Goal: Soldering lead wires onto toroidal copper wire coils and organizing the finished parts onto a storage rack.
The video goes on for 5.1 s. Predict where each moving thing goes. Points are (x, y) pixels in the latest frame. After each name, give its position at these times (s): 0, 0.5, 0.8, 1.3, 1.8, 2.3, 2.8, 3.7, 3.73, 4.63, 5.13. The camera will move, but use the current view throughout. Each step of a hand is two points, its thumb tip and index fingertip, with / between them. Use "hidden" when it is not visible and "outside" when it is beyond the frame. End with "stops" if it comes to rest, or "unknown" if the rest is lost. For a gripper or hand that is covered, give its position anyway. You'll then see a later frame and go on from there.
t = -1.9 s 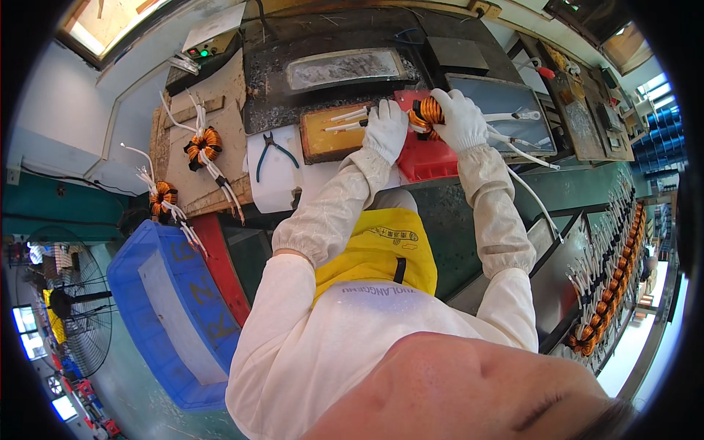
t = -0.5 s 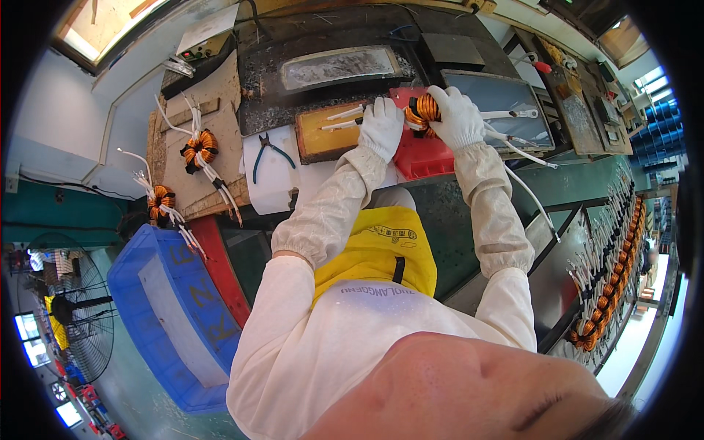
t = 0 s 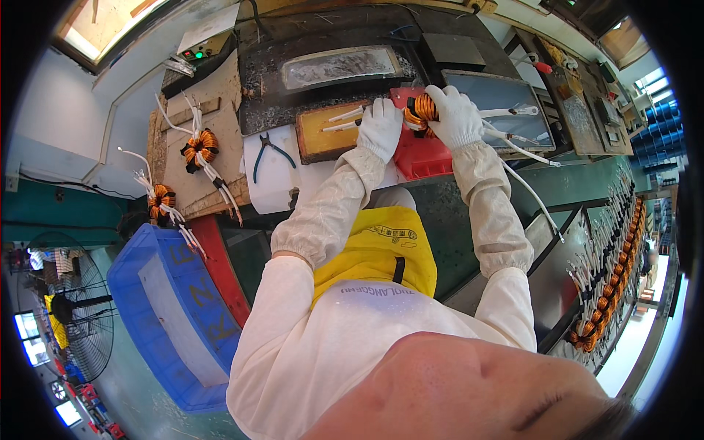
toroidal copper coil with white leads: (421, 112) (420, 111) (421, 112) (436, 117) (437, 118) (432, 109) (423, 92) (419, 89) stops
left hand: (395, 120)/(393, 116) (395, 121)/(393, 116) (395, 121)/(393, 116) (407, 119)/(404, 110) (407, 114)/(404, 108) (410, 98)/(406, 93) (404, 83)/(402, 78) (401, 79)/(400, 74) stops
right hand: (435, 121)/(432, 93) (435, 121)/(430, 92) (434, 121)/(432, 94) (444, 127)/(448, 99) (437, 130)/(444, 98) (425, 118)/(442, 92) (417, 100)/(433, 78) (426, 97)/(425, 69) (425, 97)/(425, 69) (423, 92)/(420, 65) (422, 91)/(418, 64)

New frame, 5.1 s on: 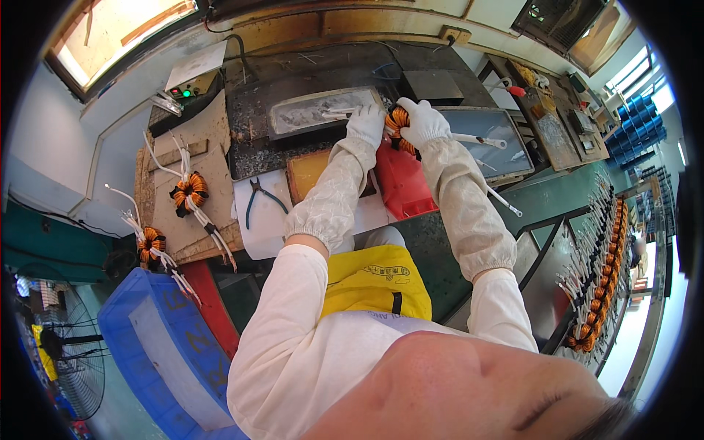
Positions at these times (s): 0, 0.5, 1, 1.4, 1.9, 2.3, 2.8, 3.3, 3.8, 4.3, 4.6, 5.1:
toroidal copper coil with white leads: (400, 125) (398, 124) (398, 125) (397, 125) (398, 125) (399, 126) (404, 128) (405, 131) (407, 127) (424, 141) (427, 149) (428, 151)
left hand: (381, 120)/(380, 115) (380, 119)/(379, 113) (379, 120)/(379, 114) (380, 119)/(378, 114) (381, 119)/(379, 114) (382, 119)/(380, 114) (385, 121)/(385, 114) (386, 121)/(387, 114) (400, 221)/(406, 197) stops

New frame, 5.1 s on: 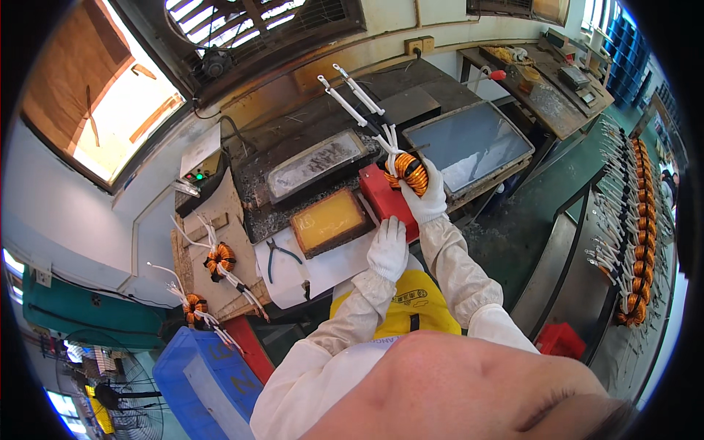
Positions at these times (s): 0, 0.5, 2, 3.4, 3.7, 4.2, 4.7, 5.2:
left hand: (404, 245)/(401, 223) (404, 244)/(401, 223) (404, 244)/(402, 224) (398, 177)/(398, 158) (382, 170)/(371, 164) (387, 178)/(379, 173) (391, 178)/(384, 174) (375, 167)/(389, 165)

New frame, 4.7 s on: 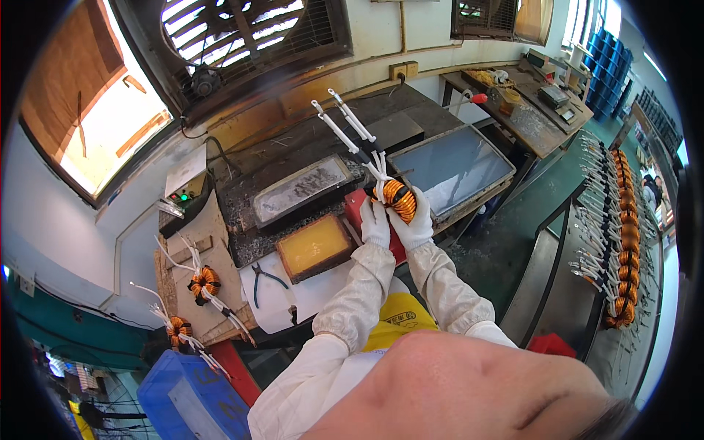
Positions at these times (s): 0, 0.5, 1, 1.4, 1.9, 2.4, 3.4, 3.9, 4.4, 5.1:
toroidal copper coil with white leads: (397, 200) (398, 199) (471, 219) (559, 257) (607, 331) (607, 354) (613, 353) (619, 329) stops
left hand: (377, 204)/(369, 200) (361, 192)/(375, 190) (417, 215)/(435, 214) (452, 285)/(467, 289) (422, 279)/(432, 280) (419, 279)/(430, 282) (424, 330)/(435, 334) (428, 331)/(435, 334) (392, 309)/(406, 309) (329, 324)/(335, 304)
right hand: (392, 211)/(415, 189) (395, 212)/(414, 189) (461, 224)/(469, 188) (544, 254)/(553, 226) (607, 336)/(619, 314) (608, 365)/(622, 344) (605, 338)/(606, 357) (607, 317)/(612, 334) (562, 340)/(572, 337) (377, 322)/(374, 315)

